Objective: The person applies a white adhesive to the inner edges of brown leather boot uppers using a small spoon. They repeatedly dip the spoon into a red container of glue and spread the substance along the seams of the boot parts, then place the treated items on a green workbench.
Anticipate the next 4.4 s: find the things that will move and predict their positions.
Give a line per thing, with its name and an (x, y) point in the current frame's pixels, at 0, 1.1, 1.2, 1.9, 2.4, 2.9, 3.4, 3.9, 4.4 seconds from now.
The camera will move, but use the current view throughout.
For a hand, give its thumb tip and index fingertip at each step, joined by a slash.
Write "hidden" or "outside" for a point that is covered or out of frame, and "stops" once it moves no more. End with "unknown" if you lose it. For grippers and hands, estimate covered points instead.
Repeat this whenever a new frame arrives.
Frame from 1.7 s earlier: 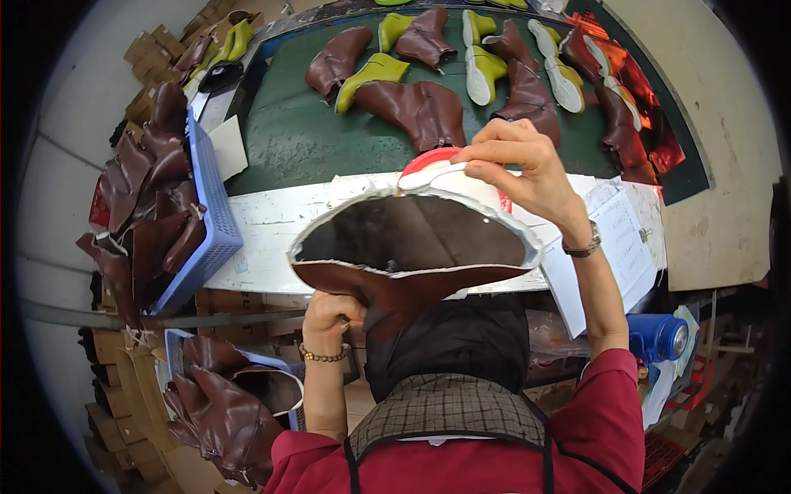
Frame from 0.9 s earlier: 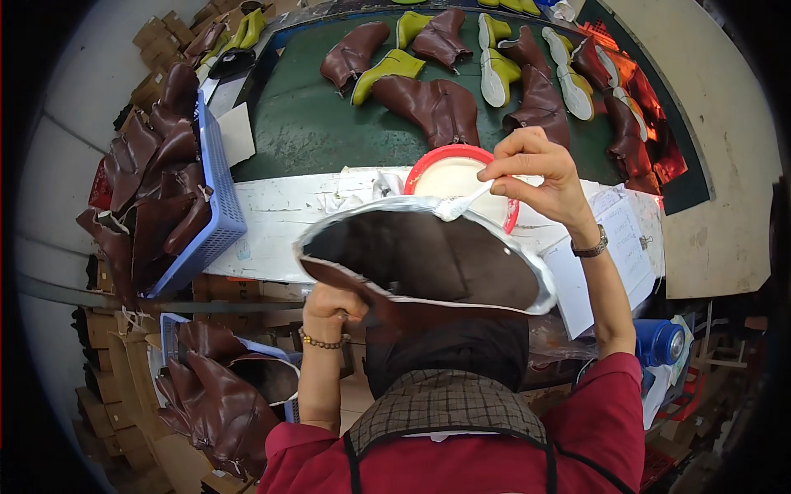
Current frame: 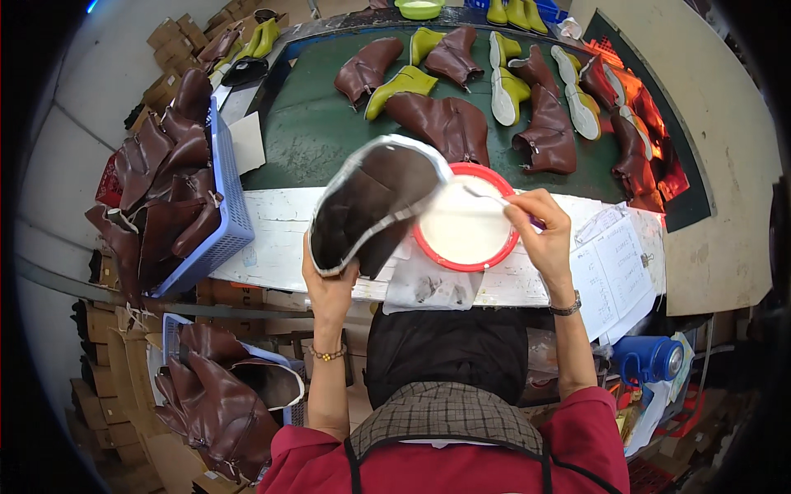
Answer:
small white glue spoon: (497, 200) (528, 230) (518, 228) (515, 221) (507, 217) (467, 226) (424, 196) (507, 197) (522, 221)
brown leather boot upper: (374, 207) (348, 138) stops
brown leather boot upper: (117, 249) (117, 249) (118, 243) (126, 200) (401, 276) (376, 251) (388, 274) (330, 214) (304, 201)
left hand: (351, 260)/(325, 223) (139, 158)/(104, 176) (128, 187)/(96, 207) (113, 201)/(94, 201) (381, 267)/(383, 242) (360, 244)/(357, 221) (364, 266)/(359, 223) (341, 249)/(302, 197) (303, 252)/(282, 213)
right hand: (510, 210)/(510, 204) (546, 227)/(538, 231) (542, 226)/(534, 230) (529, 229)/(533, 223) (520, 224)/(523, 212) (485, 228)/(488, 218) (448, 195)/(446, 186) (524, 210)/(524, 206) (536, 231)/(538, 230)

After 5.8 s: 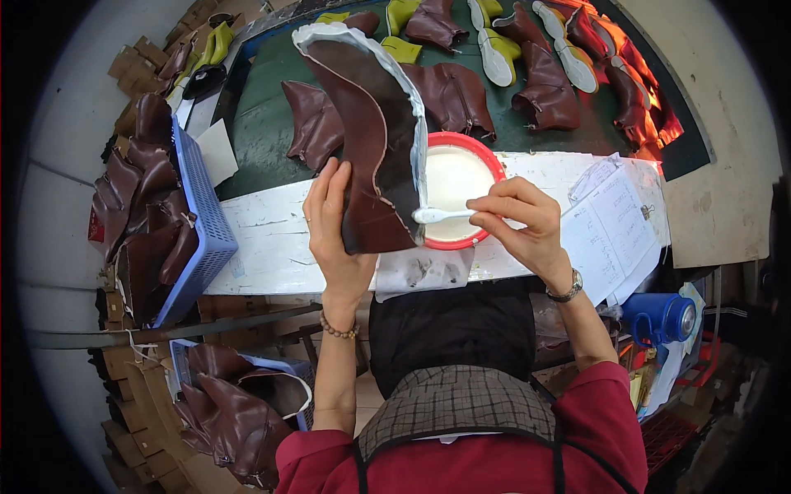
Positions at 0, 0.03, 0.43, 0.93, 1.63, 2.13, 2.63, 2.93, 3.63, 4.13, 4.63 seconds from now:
small white glue spoon: (452, 215) (451, 218) (458, 185) (473, 128) (488, 167) (457, 175) (444, 188) (390, 223) (484, 193) (423, 197) (516, 170)
brown leather boot upper: (373, 142) (372, 143) (388, 147) (410, 220) (380, 247) (401, 260) (440, 280) (466, 291) (368, 269) (398, 297) (273, 194)
left hand: (366, 214)/(339, 165) (365, 211)/(339, 162) (370, 223)/(359, 169) (381, 282)/(377, 243) (325, 327)/(341, 270) (326, 322)/(341, 260) (375, 338)/(411, 291) (386, 343)/(434, 297) (303, 315)/(309, 252) (314, 331)/(330, 270) (283, 247)/(276, 212)
right hand: (476, 217)/(475, 202) (476, 220)/(475, 204) (483, 194)/(482, 185) (498, 137)/(498, 128) (507, 171)/(504, 157) (481, 174)/(476, 164) (471, 179)/(463, 163) (423, 202)/(412, 184) (493, 193)/(489, 182) (452, 191)/(447, 180) (525, 167)/(527, 172)

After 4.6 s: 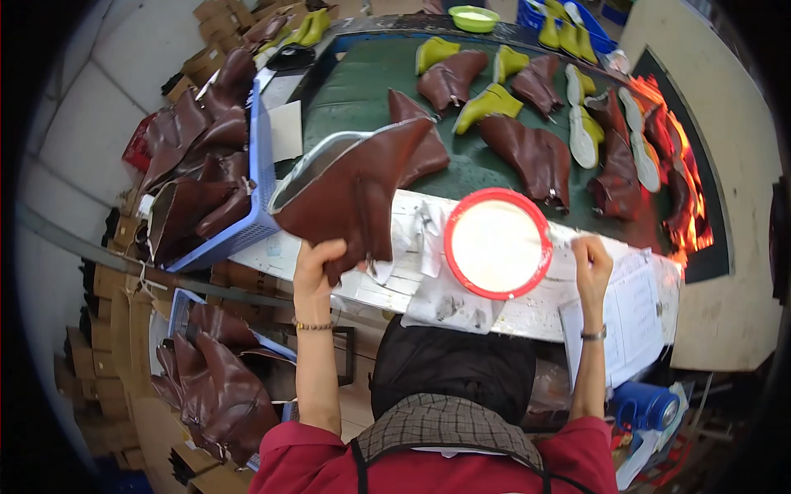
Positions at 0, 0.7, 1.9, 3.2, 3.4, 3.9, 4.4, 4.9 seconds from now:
small white glue spoon: (564, 243) (548, 274) (550, 257) (543, 249) (542, 251) (511, 239) (487, 261) (542, 261)
brown leather boot upper: (349, 195) (349, 79) (383, 83) stops
brown leather boot upper: (231, 393) (231, 393) (231, 393) (410, 293) (402, 277) (426, 315) (408, 245) (361, 217)
left hand: (338, 246)/(340, 211) (341, 103)/(336, 100) (244, 382)/(194, 350) (428, 271)/(427, 257) (417, 254)/(418, 240) (447, 293)/(446, 279) (405, 215)/(401, 205) (377, 250)/(338, 185)
right hand: (573, 243)/(573, 247) (561, 266)/(554, 274) (561, 263)/(556, 261) (555, 254)/(560, 249) (555, 258)/(559, 254) (529, 245)/(534, 232) (503, 265)/(507, 254) (553, 265)/(559, 259)

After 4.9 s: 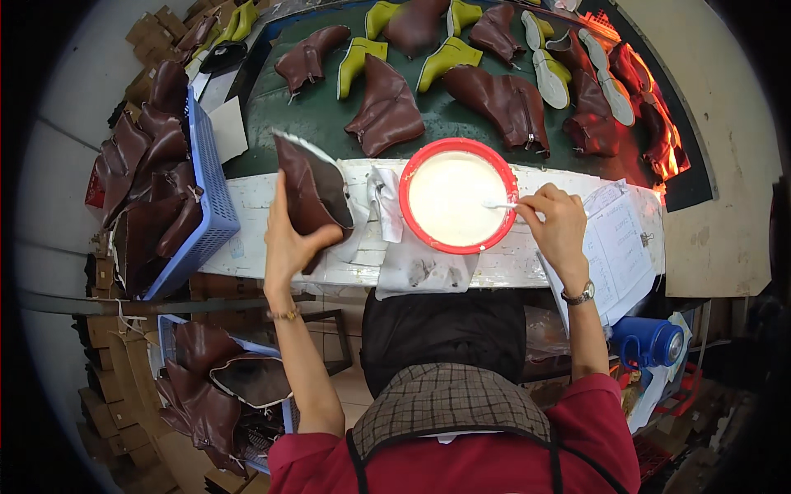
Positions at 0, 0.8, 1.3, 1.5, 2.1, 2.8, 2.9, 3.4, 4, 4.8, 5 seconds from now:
small white glue spoon: (507, 205) (477, 181) (468, 200) (457, 224) (505, 184) (460, 177) (461, 171) (420, 187) (475, 196) (490, 174) (522, 187)
brown leather boot upper: (313, 198) (382, 185) (388, 146) (378, 135) (352, 215) (410, 255) (414, 249) (448, 272) (337, 219) (307, 195) (284, 162)
left hand: (332, 227)/(280, 171) (364, 251)/(324, 207) (377, 213)/(324, 183) (377, 197)/(327, 169) (312, 261)/(303, 232) (344, 280)/(344, 248) (352, 286)/(353, 256) (374, 287)/(381, 258) (297, 250)/(289, 259) (290, 244)/(278, 226) (271, 211)/(254, 194)
right hand: (519, 208)/(524, 201) (498, 190)/(497, 180) (488, 212)/(491, 194) (481, 230)/(482, 214) (523, 193)/(525, 186) (488, 181)/(486, 169) (489, 175)/(486, 164) (453, 178)/(447, 163) (490, 200)/(489, 189) (507, 184)/(506, 175) (535, 190)/(535, 192)

